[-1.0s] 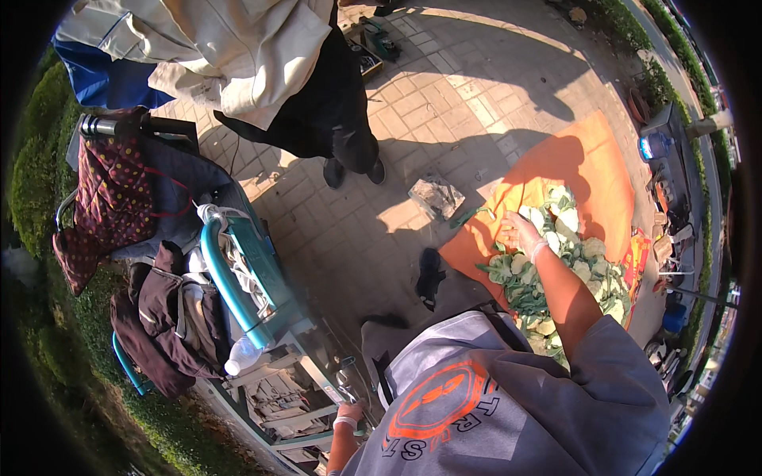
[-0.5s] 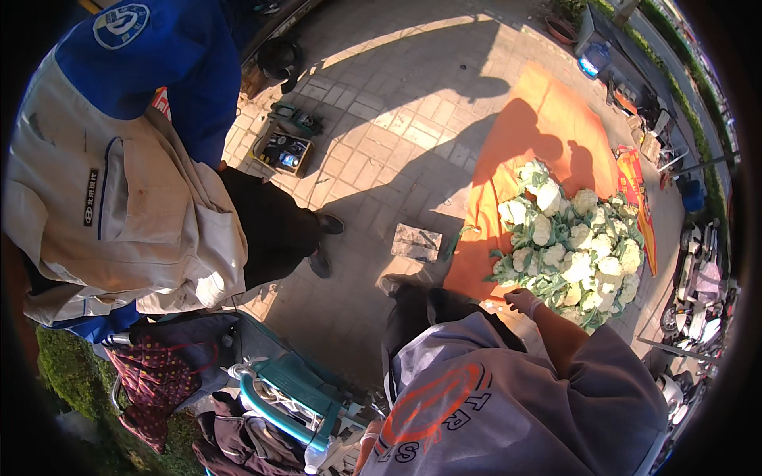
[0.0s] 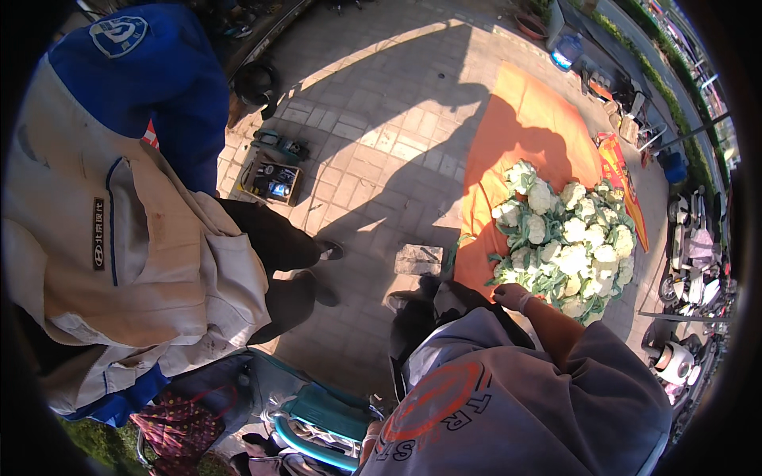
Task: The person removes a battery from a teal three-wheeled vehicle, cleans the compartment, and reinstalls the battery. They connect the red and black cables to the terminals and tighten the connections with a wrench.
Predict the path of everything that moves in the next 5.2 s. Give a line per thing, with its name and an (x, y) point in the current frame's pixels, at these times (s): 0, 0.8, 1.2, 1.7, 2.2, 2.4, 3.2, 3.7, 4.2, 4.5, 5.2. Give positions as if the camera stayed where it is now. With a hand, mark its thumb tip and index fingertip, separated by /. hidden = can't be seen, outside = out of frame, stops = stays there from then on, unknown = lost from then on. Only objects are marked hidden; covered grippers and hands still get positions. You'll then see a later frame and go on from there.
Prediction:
silver adjustable wrench: (376, 411) (365, 386) (340, 374) (337, 371) (338, 357) (344, 337) (318, 202) (300, 94) outside outside outside
dark-headed hammer: hidden hidden hidden hidden hidden hidden hidden (312, 111) (301, 73) (296, 54) (288, 21)
left hand: (389, 408)/(384, 416) (383, 393)/(377, 403) (355, 375)/(348, 387) (345, 363)/(342, 375) (352, 353)/(351, 365) (351, 318)/(351, 331) (336, 190)/(335, 203) (298, 89)/(299, 94) outside outside (270, 29)/(280, 23)
right hand: (494, 299)/(497, 298) (507, 274)/(504, 275) (505, 302)/(505, 307) (488, 287)/(489, 292) (478, 227)/(479, 234) (466, 191)/(470, 198) (443, 9)/(426, 17) outside outside outside outside

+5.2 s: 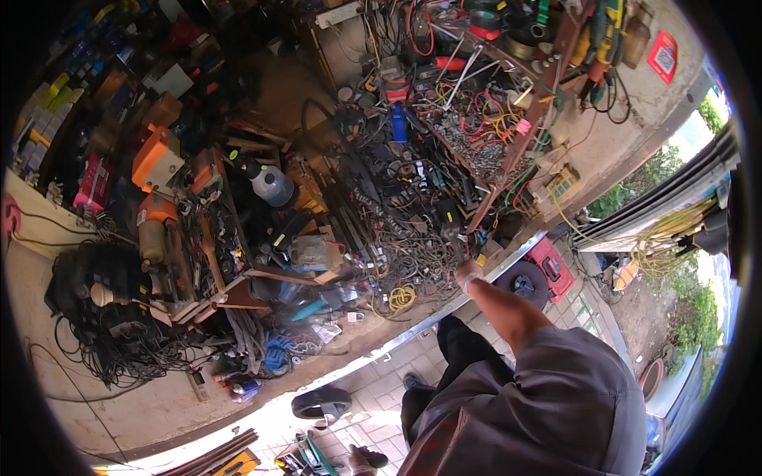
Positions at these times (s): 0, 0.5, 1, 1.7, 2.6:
silver adjustable wrench: (464, 257) (394, 339) (499, 285) hidden hidden
dark-headed hammer: (374, 459) (392, 367) (452, 198) hidden hidden
left hand: (349, 444)/(364, 449) (352, 352)/(373, 361) (430, 191)/(451, 202) (344, 298)/(350, 300) (449, 410)/(452, 403)
right hand: (461, 275)/(462, 276) (397, 334)/(394, 331) (496, 294)/(495, 288) (619, 50)/(632, 38) (523, 364)/(485, 358)

